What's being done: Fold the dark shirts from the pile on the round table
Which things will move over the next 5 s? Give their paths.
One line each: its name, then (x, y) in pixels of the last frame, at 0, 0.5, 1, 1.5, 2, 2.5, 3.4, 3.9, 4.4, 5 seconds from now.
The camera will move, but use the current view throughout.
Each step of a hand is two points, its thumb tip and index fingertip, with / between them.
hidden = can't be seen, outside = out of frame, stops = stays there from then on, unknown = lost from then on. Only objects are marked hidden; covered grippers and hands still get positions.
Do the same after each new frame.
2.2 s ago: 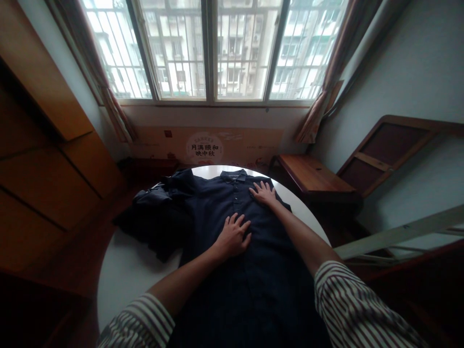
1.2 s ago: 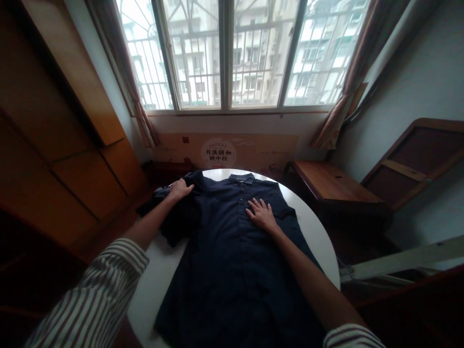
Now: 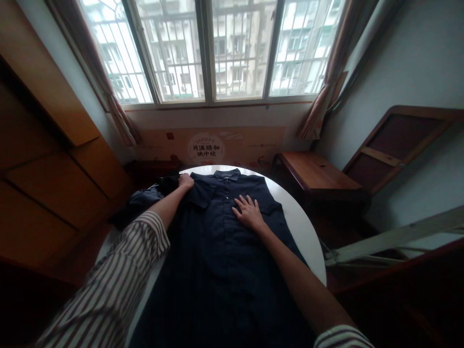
navy blue button-up shirt: (228, 246) (228, 248) (230, 243) (233, 250) (233, 250) (233, 250) (237, 252) (237, 253) (236, 251) (237, 247)
left hand: (202, 176)/(199, 172) (219, 192)/(213, 185) unknown
right hand: (232, 209)/(235, 199) (232, 209)/(235, 200) (238, 180)/(239, 179) (234, 179)/(236, 175) (277, 264)/(277, 245) (324, 317)/(325, 310) (341, 340)/(335, 315) outside/(297, 333) outside outside/(120, 341)

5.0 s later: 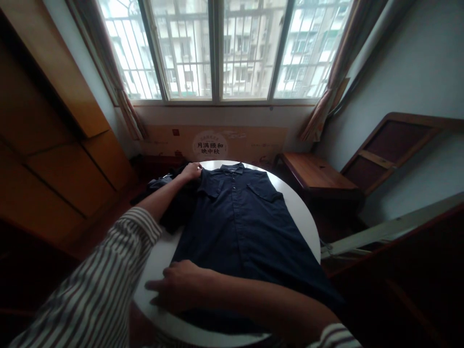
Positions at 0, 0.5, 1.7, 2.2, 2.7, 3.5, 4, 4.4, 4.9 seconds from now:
navy blue button-up shirt: (239, 237) (235, 236) (263, 252) (264, 255) (265, 253) (259, 242) (253, 246) stops
left hand: (201, 172)/(202, 171) (205, 177)/(206, 176) (269, 169)/(264, 164) (263, 172)/(261, 166) (241, 179)/(236, 176) (253, 329)/(259, 306) (229, 295)/(219, 294) (252, 209)/(248, 196) (248, 208)/(247, 201)
right hand: (152, 309)/(154, 291) (147, 308)/(159, 296) (328, 288)/(322, 287) (331, 279)/(332, 271) (319, 276)/(315, 266) (298, 264)/(295, 248) (286, 233)/(284, 232) (249, 191)/(250, 185) (253, 188)/(255, 182)

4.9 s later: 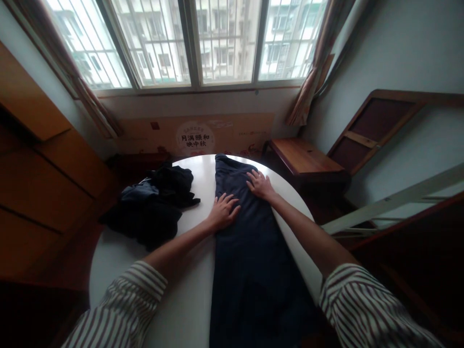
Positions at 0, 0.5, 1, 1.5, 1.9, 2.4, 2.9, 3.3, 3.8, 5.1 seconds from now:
navy blue button-up shirt: (250, 246) (250, 246) (250, 246) (250, 247) (253, 269) (246, 199) (240, 193) (240, 192) (241, 193) (240, 225)
left hand: (240, 209)/(239, 200) outside/(248, 307) (204, 332)/(228, 332) (228, 342)/(241, 343) outside (223, 162)/(221, 168) (228, 162)/(226, 158) (233, 210)/(230, 195) (227, 189)/(220, 189) (215, 197)/(209, 197)
right hand: (245, 185)/(246, 178) (281, 260)/(288, 266) (293, 296)/(291, 269) (300, 307)/(297, 299) (338, 344)/(315, 309) (267, 178)/(267, 180) (250, 165)/(252, 164) (247, 201)/(245, 192) (252, 195)/(258, 196) (255, 206)/(259, 195)

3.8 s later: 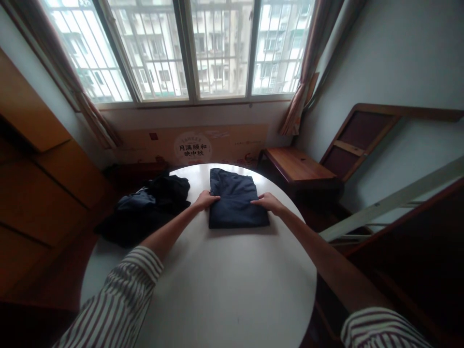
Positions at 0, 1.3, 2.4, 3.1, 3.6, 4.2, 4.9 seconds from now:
navy blue button-up shirt: (236, 200) (236, 231) (237, 239) (232, 241) (236, 198) (235, 244) (234, 237)
left hand: (223, 196)/(217, 197) (211, 205)/(205, 204) (220, 248)/(224, 228) (216, 224)/(213, 218) (210, 207)/(220, 204) (217, 229)/(217, 226) (215, 256)/(225, 240)
right hand: (247, 202)/(253, 203) (249, 212)/(254, 201) (238, 220)/(239, 206) (247, 228)/(253, 222) (271, 217)/(253, 209) (251, 235)/(249, 223) (244, 274)/(235, 247)

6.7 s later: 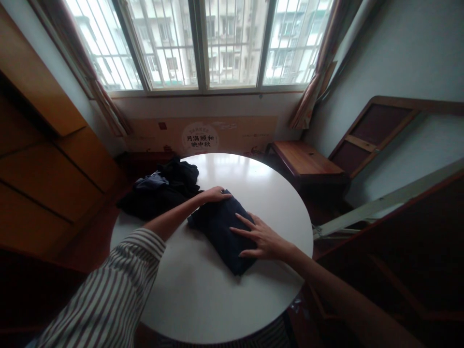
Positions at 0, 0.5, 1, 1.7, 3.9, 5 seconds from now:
navy blue button-up shirt: (226, 230) (229, 231) (246, 217) (279, 203) (278, 199) (278, 199)
black shirt with white-striped sleeve: (180, 177) (180, 177) (180, 177) (180, 177) (225, 214) (220, 201)
left hand: (231, 196)/(225, 197) (217, 212)/(212, 209) (240, 193)/(240, 192) (273, 185)/(267, 178) (207, 209)/(207, 193) (159, 145)/(174, 150)
right hand: (242, 257)/(231, 229) (252, 269)/(238, 241) (257, 214)/(256, 212) (284, 186)/(282, 180) unknown

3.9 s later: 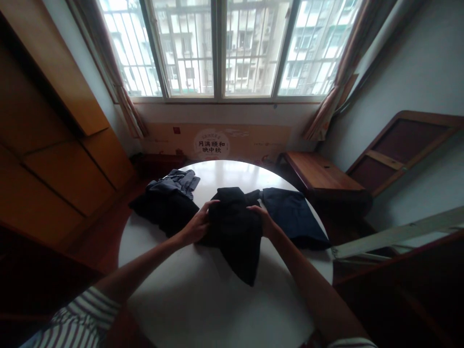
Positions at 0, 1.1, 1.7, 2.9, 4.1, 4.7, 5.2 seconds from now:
black shirt with white-striped sleeve: (234, 224) (231, 211) (227, 219) (234, 221) (233, 250) (234, 240) (231, 236)
left hand: (218, 218)/(219, 202) (176, 151)/(189, 156) (199, 201)/(210, 189) (206, 183)/(208, 179) (223, 187)/(216, 183) (207, 169)/(207, 167) (213, 226)/(215, 225)

